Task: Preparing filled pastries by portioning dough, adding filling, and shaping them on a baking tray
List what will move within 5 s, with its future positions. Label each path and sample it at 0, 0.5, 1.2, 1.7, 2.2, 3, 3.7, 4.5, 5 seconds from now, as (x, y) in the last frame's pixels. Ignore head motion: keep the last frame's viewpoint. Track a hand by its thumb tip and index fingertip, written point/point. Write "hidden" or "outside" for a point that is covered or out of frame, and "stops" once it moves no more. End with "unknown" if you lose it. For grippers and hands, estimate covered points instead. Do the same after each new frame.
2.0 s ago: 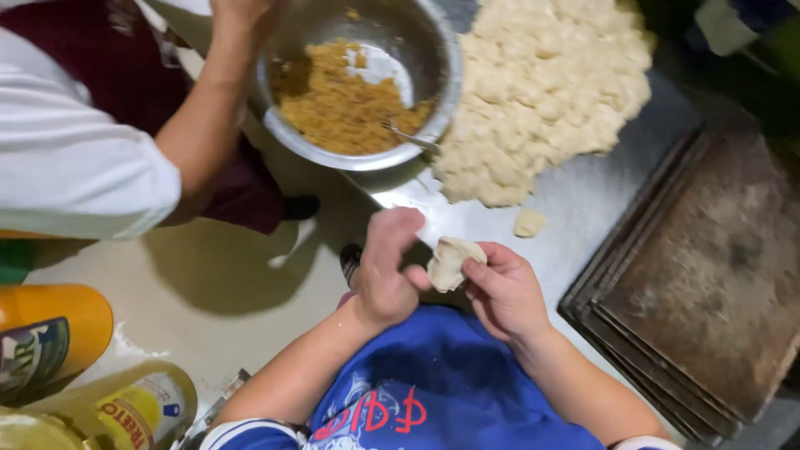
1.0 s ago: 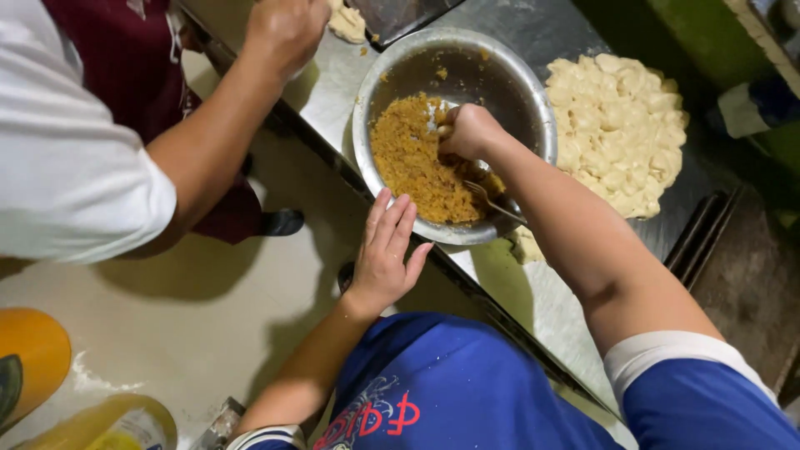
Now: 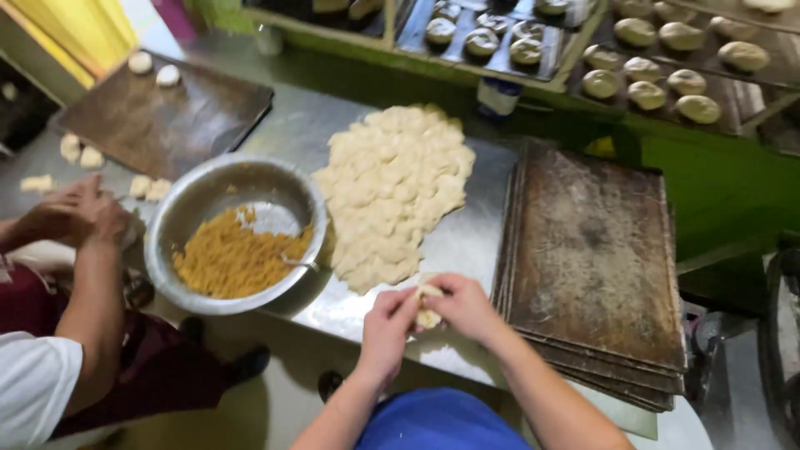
pale dough pastry: (428, 307) (425, 335) (433, 322) (425, 323) (483, 329) (534, 298) stops
pale dough pastry: hidden hidden hidden hidden hidden hidden hidden (376, 339) (285, 258)
left hand: (416, 300)/(419, 291) (426, 339)/(435, 325) (426, 335)/(422, 331) (420, 326)/(420, 326) (434, 355)/(419, 316) (377, 187)/(371, 174) unknown
right hand: (423, 301)/(420, 293) (432, 331)/(429, 329) (433, 330)/(439, 329) (420, 327)/(422, 324) (487, 335)/(488, 327) (524, 329)/(550, 290) (484, 287)/(498, 256) (376, 354)/(376, 343) (285, 247)/(292, 246)

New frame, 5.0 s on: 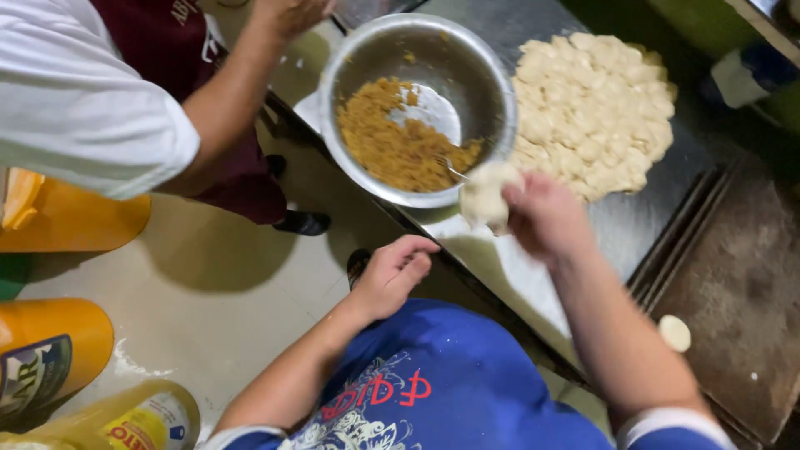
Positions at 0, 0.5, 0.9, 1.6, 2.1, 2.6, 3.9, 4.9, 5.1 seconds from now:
pale dough pastry: (489, 196) (458, 124) (438, 78) (557, 256) (550, 310) (547, 305) (711, 301) (695, 298) (695, 298)
left hand: (426, 257)/(434, 249) (365, 184)/(333, 152) (348, 191)/(321, 161) (574, 266)/(568, 243) (557, 306)/(563, 294) (542, 307)/(548, 293) (573, 323)/(580, 304) (629, 56)/(628, 50) (628, 68)/(619, 67)
right hand: (499, 186)/(501, 187) (407, 93)/(414, 94) (421, 89)/(433, 82) (564, 252)/(572, 250) (558, 325)/(572, 297) (555, 322)/(564, 313) (711, 325)/(726, 317) (722, 382)/(732, 368) (713, 388)/(726, 379)

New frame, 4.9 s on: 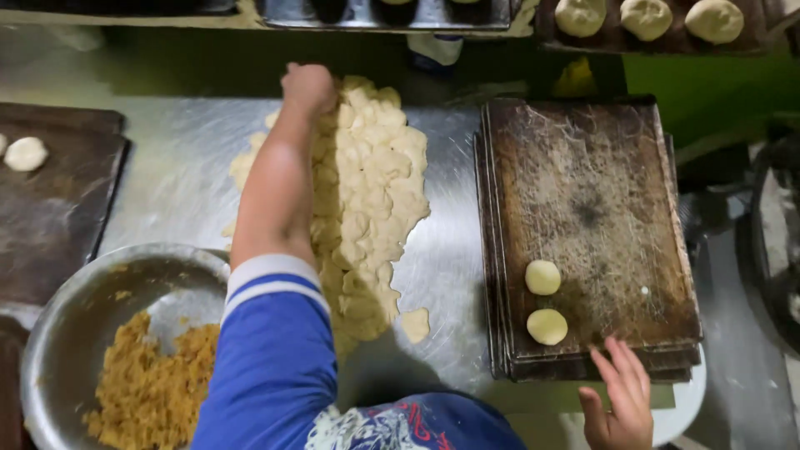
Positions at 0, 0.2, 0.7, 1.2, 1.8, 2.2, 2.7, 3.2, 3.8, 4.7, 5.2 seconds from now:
pale dough pastry: hidden hidden (305, 79) (415, 446) outside (139, 358) (160, 301) (224, 371) (395, 381) (414, 381) (409, 379)
left hand: (326, 91)/(325, 82) (338, 99)/(335, 98) (288, 81)/(276, 72) outside/(398, 443) outside outside outside (178, 418)/(187, 371) (387, 394)/(374, 365) (402, 390)/(403, 372) (391, 402)/(398, 389)
right hand: (587, 392)/(596, 352) (584, 404)/(596, 372) (575, 392)/(574, 345) outside/(412, 448) outside (149, 387)/(147, 365) (153, 326)/(156, 302) (209, 387)/(213, 371) (396, 377)/(398, 363) (418, 392)/(421, 378) (407, 382)/(413, 359)

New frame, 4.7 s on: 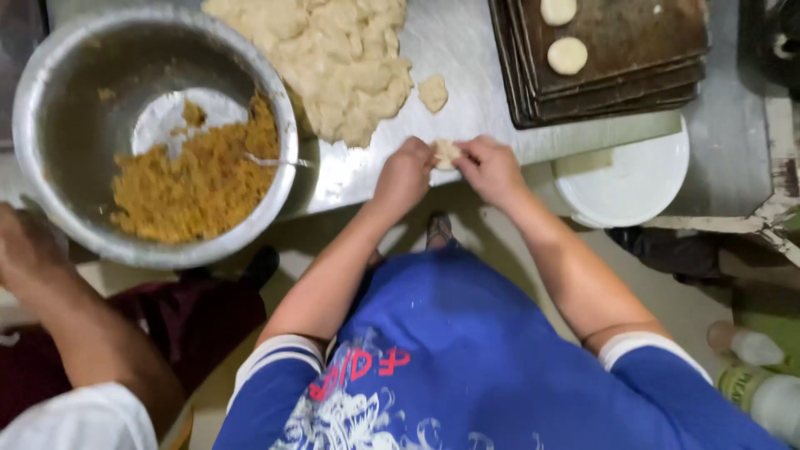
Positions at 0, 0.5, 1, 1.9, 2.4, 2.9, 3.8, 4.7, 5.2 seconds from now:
pale dough pastry: (445, 154) (441, 149) outside outside stops
pale dough pastry: hidden hidden hidden hidden hidden outside (372, 187) (154, 90) (223, 36)
left hand: (436, 157)/(434, 144) (430, 162)/(434, 151) (430, 143)/(422, 124) outside outside outside (326, 211)/(332, 175) (178, 279)/(179, 273) (188, 72)/(194, 56)
right hand: (452, 156)/(452, 144) (439, 152)/(441, 129) outside outside (642, 89)/(643, 71) (709, 3)/outside (380, 167)/(373, 166) (168, 105)/(166, 84) (213, 18)/(211, 6)

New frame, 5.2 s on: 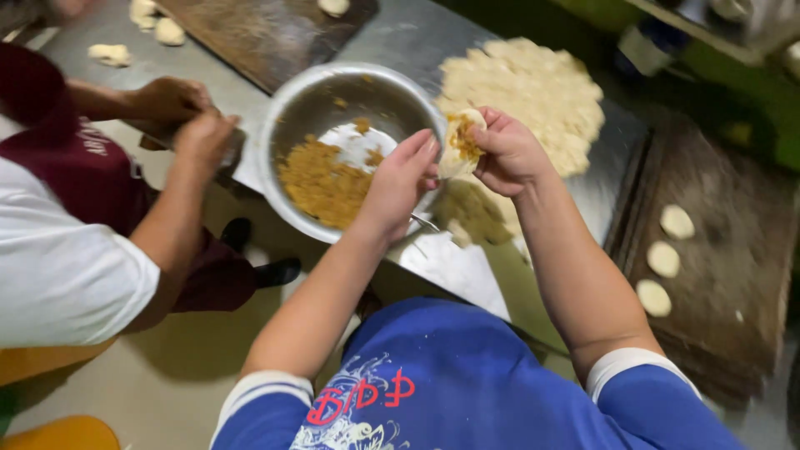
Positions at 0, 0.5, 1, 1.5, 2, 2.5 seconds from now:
pale dough pastry: (461, 141) (543, 261) (537, 292) (525, 296) (525, 297) (533, 288)
left hand: (431, 145)/(431, 137) (541, 259)/(533, 243) (542, 299)/(537, 282) (532, 286)/(520, 291) (528, 295)/(532, 290) (519, 305)/(529, 286)
right hand: (466, 130)/(467, 123) (554, 266)/(543, 241) (538, 296)/(535, 279) (527, 296)/(530, 294) (525, 298)/(531, 293) (507, 309)/(532, 291)

